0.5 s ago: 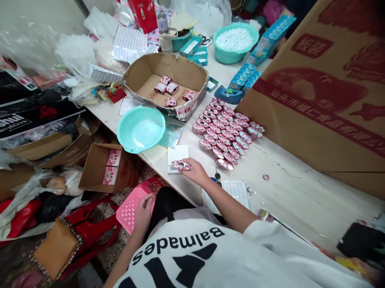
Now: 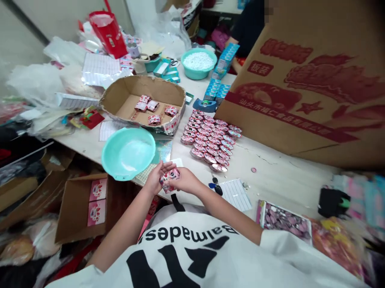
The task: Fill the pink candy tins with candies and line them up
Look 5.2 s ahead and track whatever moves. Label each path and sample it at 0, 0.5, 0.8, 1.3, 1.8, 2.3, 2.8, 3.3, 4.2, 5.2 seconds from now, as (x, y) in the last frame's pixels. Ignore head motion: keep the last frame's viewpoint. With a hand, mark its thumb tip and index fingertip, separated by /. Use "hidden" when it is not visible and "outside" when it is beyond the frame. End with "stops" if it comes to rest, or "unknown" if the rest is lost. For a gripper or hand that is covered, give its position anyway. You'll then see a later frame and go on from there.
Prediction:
pink oval candy tin: (170, 178) (171, 178) (169, 176) (166, 169) (168, 166) (165, 170) (162, 171) (160, 172) (175, 169) (172, 170)
handful of white candies: hidden hidden hidden hidden hidden hidden hidden (158, 163) (136, 210) hidden
left hand: (164, 160)/(173, 165) (172, 161)/(176, 166) (173, 159)/(175, 165) (170, 153)/(172, 159) (165, 153)/(169, 161) (166, 152)/(169, 160) (165, 151)/(165, 158) (163, 156)/(161, 159) (135, 198)/(137, 198) unknown
right hand: (167, 184)/(168, 181) (164, 177)/(166, 177) (163, 172)/(164, 174) (159, 168)/(163, 167) (155, 167)/(163, 165) (155, 171)/(162, 167) (153, 173)/(161, 173) (153, 180)/(161, 171) (174, 174)/(174, 166) (172, 173)/(165, 170)

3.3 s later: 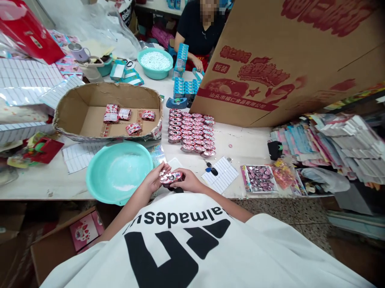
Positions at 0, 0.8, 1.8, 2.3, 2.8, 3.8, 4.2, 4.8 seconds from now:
pink oval candy tin: (171, 178) (175, 171) (176, 173) (173, 172) (173, 174) (175, 171) stops
handful of white candies: (164, 170) (157, 225) hidden hidden (168, 260) (175, 203) (175, 205) (175, 210)
left hand: (165, 161)/(166, 165) (149, 215)/(153, 214) unknown
right hand: (170, 187)/(171, 176) (177, 175)/(173, 168) (177, 174)/(169, 174) (172, 173)/(167, 173) (171, 174)/(171, 174) (179, 169)/(176, 170) (178, 194)/(174, 195) (197, 169)/(193, 169)

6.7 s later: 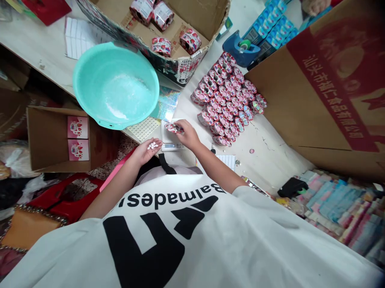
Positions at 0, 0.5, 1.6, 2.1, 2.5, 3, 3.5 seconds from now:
pink oval candy tin: (174, 128) (174, 128) (170, 136) (169, 132) (168, 133) (171, 124) (176, 124)
handful of white candies: (153, 146) (144, 158) hidden (162, 137) (156, 142) (148, 147) (135, 157)
left hand: (154, 139)/(157, 138) (143, 152)/(148, 150) unknown
right hand: (177, 132)/(172, 124) (183, 142)/(192, 121) (174, 137)/(170, 129) (171, 139)/(164, 135) (172, 137)/(168, 131) (176, 127)/(172, 120) (184, 131)/(182, 110)

